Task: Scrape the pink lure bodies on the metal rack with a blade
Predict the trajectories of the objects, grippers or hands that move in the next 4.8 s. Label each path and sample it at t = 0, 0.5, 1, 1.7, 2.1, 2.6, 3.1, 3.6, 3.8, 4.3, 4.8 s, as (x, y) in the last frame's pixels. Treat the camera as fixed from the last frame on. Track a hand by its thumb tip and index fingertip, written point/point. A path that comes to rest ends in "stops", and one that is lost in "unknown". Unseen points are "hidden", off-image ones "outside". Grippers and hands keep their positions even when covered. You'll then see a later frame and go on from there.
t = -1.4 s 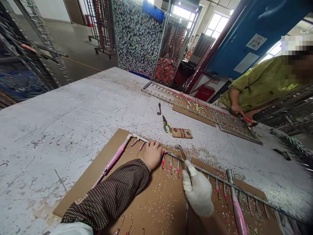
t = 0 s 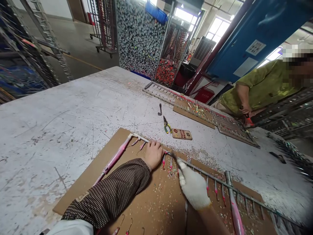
L-shaped metal scraping tool: (177, 163) (183, 157) (176, 163) (176, 163) (179, 162) (184, 153) (178, 163) (187, 154) (181, 160) (174, 160) (183, 154)
right hand: (184, 172)/(181, 161) (186, 169)/(184, 159) (184, 172)/(180, 161) (184, 173)/(179, 161) (185, 170)/(181, 158) (185, 169)/(183, 158) (185, 171)/(181, 158) (186, 171)/(183, 158) (185, 169)/(182, 157) (183, 171)/(178, 158) (185, 167)/(182, 155)

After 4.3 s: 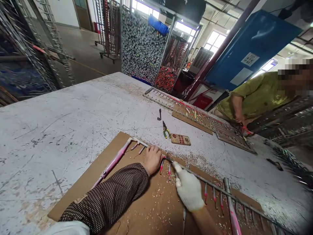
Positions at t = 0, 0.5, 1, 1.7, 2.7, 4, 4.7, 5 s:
L-shaped metal scraping tool: (173, 166) (182, 160) (172, 165) (173, 166) (179, 161) (186, 158) (175, 160) (173, 163)

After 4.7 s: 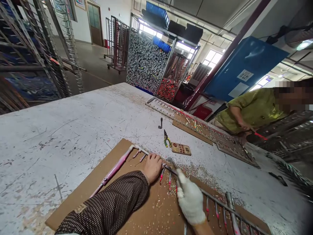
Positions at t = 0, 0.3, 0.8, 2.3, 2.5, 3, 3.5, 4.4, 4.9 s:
L-shaped metal scraping tool: (176, 169) (174, 173) (187, 167) (173, 172) (187, 165) (172, 174) (182, 167) (183, 168) (202, 198)
left hand: (162, 165)/(161, 165) (163, 166)/(160, 164) (163, 166)/(161, 165) (162, 166)/(161, 165) (163, 166)/(161, 166) (162, 165)/(161, 165) (163, 166)/(161, 165) (163, 167)/(161, 166) (156, 153)/(155, 154)
right hand: (182, 184)/(180, 170) (182, 184)/(180, 171) (186, 181)/(188, 168) (181, 182)/(179, 169) (184, 180)/(186, 167) (181, 184)/(177, 170) (185, 181)/(184, 168) (185, 185)/(183, 171) (208, 212)/(205, 198)

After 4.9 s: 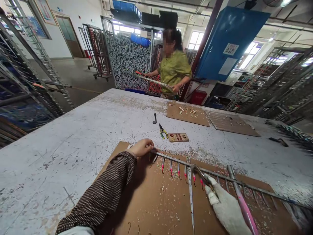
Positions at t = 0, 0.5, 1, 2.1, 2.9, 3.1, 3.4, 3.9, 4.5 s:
L-shaped metal scraping tool: (202, 176) (189, 196) (187, 200) (191, 173) (184, 167) (189, 161) (183, 168) (191, 158) (189, 160)
left hand: (153, 147)/(153, 148) (160, 154)/(162, 152) (163, 161)/(165, 163) (169, 158)/(168, 158) (171, 161)/(168, 161) stops
right hand: (209, 186)/(205, 175) (199, 209)/(192, 194) (195, 214)/(190, 199) (195, 180)/(192, 171) (188, 174)/(185, 167) (192, 171)/(190, 162) (190, 175)/(186, 165) (191, 175)/(189, 164) (192, 174)/(189, 163)

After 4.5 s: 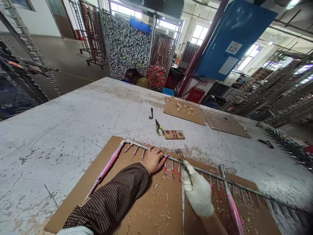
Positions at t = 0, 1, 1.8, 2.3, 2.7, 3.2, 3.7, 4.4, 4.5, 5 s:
L-shaped metal scraping tool: (183, 159) (186, 155) (176, 164) (183, 159) (188, 152) (174, 164) (187, 154) (185, 155) (175, 165) (179, 164)

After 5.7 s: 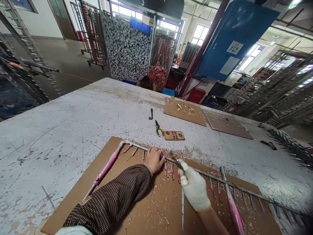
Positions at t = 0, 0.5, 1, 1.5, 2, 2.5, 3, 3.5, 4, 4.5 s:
L-shaped metal scraping tool: (178, 163) (183, 155) (175, 166) (185, 153) (173, 165) (182, 154) (172, 164) (185, 152) (173, 163) (187, 149)
right hand: (184, 173)/(179, 160) (184, 170)/(180, 159) (183, 172)/(177, 159) (183, 171)/(179, 158) (183, 173)/(177, 159) (186, 172)/(180, 157) (182, 172)/(175, 159) (185, 168)/(182, 156) (183, 171)/(176, 158) (186, 166)/(184, 154)

